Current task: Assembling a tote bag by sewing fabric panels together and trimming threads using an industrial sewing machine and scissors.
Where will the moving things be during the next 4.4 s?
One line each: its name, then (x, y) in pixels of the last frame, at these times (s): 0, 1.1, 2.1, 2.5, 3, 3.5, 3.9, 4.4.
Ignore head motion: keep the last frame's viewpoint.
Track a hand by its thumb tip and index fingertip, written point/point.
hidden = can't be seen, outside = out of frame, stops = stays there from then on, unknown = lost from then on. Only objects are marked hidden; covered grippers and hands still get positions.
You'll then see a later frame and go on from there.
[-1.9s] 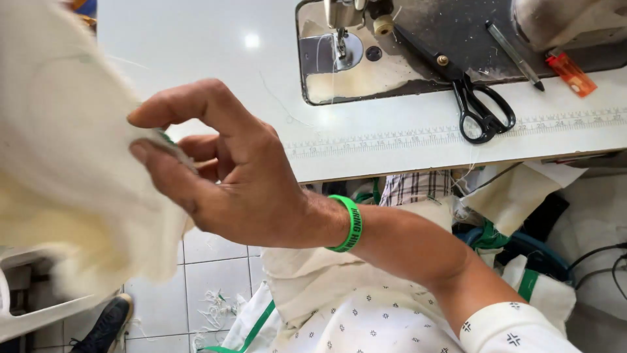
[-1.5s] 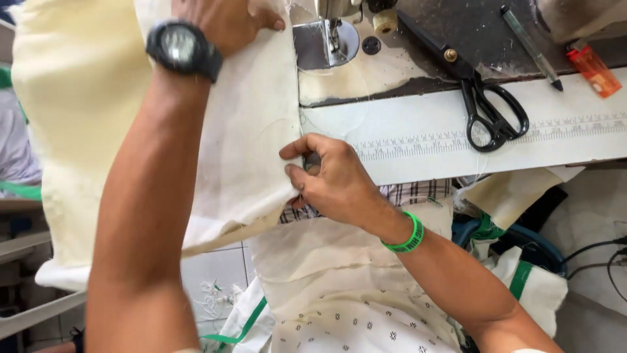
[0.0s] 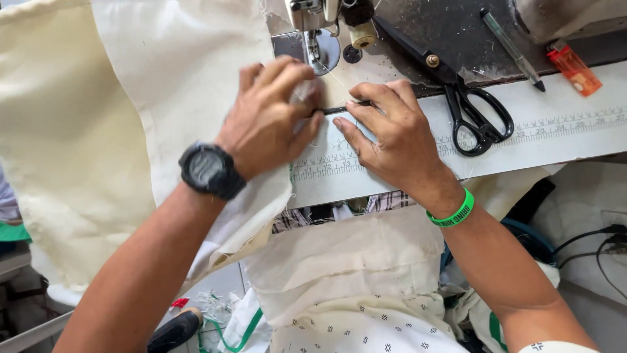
cream and white tote bag with green handles: (132, 127) (124, 145) (178, 84) (180, 86) (178, 83) (163, 124) (166, 132) (153, 148)
left hand: (321, 111)/(312, 102) (284, 146)/(276, 90) (337, 83)/(308, 38) (334, 86)/(301, 48) (333, 91)/(309, 20) (304, 109)/(285, 56) (296, 104)/(290, 63) (271, 125)/(266, 103)
right hand: (335, 120)/(346, 109) (299, 181)/(295, 162) (338, 113)/(329, 104) (337, 116)/(327, 104) (338, 120)/(329, 110) (329, 172)/(335, 161) (350, 154)/(350, 157) (320, 170)/(316, 161)

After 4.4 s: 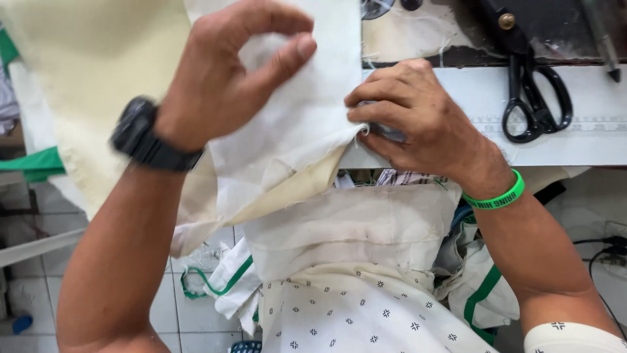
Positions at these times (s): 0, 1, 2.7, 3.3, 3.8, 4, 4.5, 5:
cream and white tote bag with green handles: (167, 69) (173, 77) (197, 105) (194, 97) (171, 86) (184, 95) (188, 73) (187, 70)
left hand: (315, 63)/(311, 35) (337, 195)/(328, 199) outside outside outside (363, 99)/(351, 21) (365, 97)/outside (361, 107)/(343, 2)
right hand: (354, 129)/(352, 118) (365, 138)/(353, 119) (386, 186)/(375, 172) (346, 142)/(336, 132) (363, 134)/(357, 101) (367, 133)/(357, 106) (368, 135)/(368, 118) (390, 69)/(373, 53)

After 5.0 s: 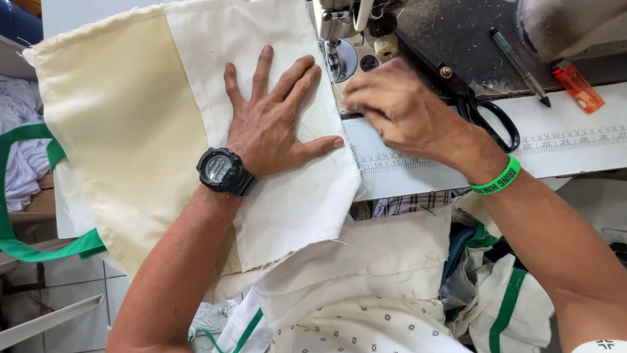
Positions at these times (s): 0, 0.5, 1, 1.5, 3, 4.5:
cream and white tote bag with green handles: (196, 132) (196, 130) (196, 136) (196, 120) (196, 79) (208, 83)
left hand: (341, 144)/(315, 67) (340, 142)/(314, 66) (340, 143)/(316, 68) (338, 137)/(320, 57) (337, 90)/(337, 26) (271, 108)/(265, 118)
right hand: (360, 112)/(343, 101) (349, 100)/(352, 83) (335, 81)/(337, 76) (351, 73)/(361, 69) (596, 106)/(582, 90) (382, 183)/(389, 157)

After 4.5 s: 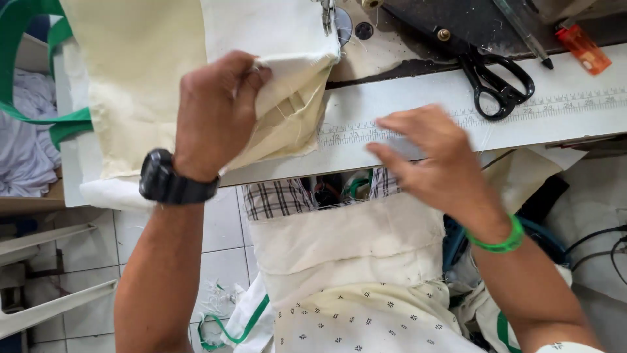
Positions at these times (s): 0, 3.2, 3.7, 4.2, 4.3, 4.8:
cream and white tote bag with green handles: (201, 44) (164, 35) (162, 43) (165, 48) (167, 61) (197, 65)
left hand: (263, 72)/(258, 82) (313, 45)/(285, 14) (323, 37)/(300, 2) (306, 183)/(288, 168) (304, 208)/(285, 194) (277, 293)/(249, 287)

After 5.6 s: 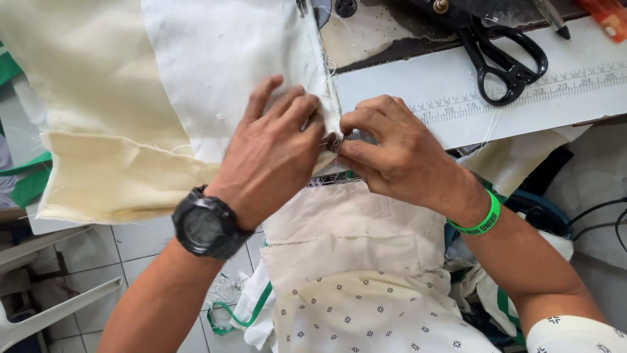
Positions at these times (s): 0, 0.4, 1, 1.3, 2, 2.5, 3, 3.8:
cream and white tote bag with green handles: (162, 83) (167, 99) (166, 105) (183, 114) (187, 109) (186, 110) (175, 105) (187, 118)
left hand: (318, 147)/(319, 129) (311, 127)/(311, 129) (297, 164)/(297, 161) (298, 177)/(300, 180) (319, 148)/(321, 140) (316, 146)/(319, 152) (323, 156)/(331, 160) (332, 142)/(333, 147)
right hand: (334, 154)/(350, 149) (333, 160)/(338, 148) (322, 166)/(325, 172) (355, 168)/(343, 173) (348, 171)/(344, 172) (346, 169)/(348, 173) (348, 176)/(342, 175) (345, 175)/(346, 177)

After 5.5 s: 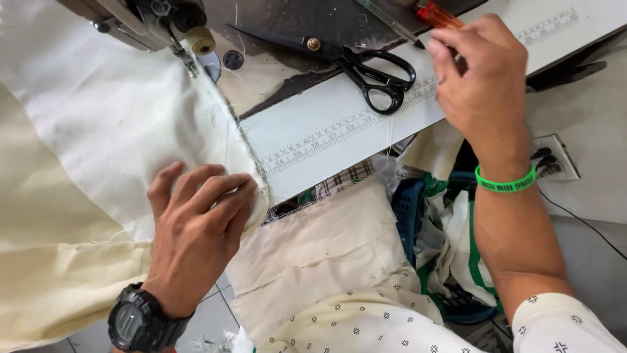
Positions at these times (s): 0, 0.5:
cream and white tote bag with green handles: (88, 186) (85, 211)
left hand: (253, 195)/(254, 192) (240, 183)/(245, 191)
right hand: (439, 40)/(435, 29) (476, 38)/(474, 42)

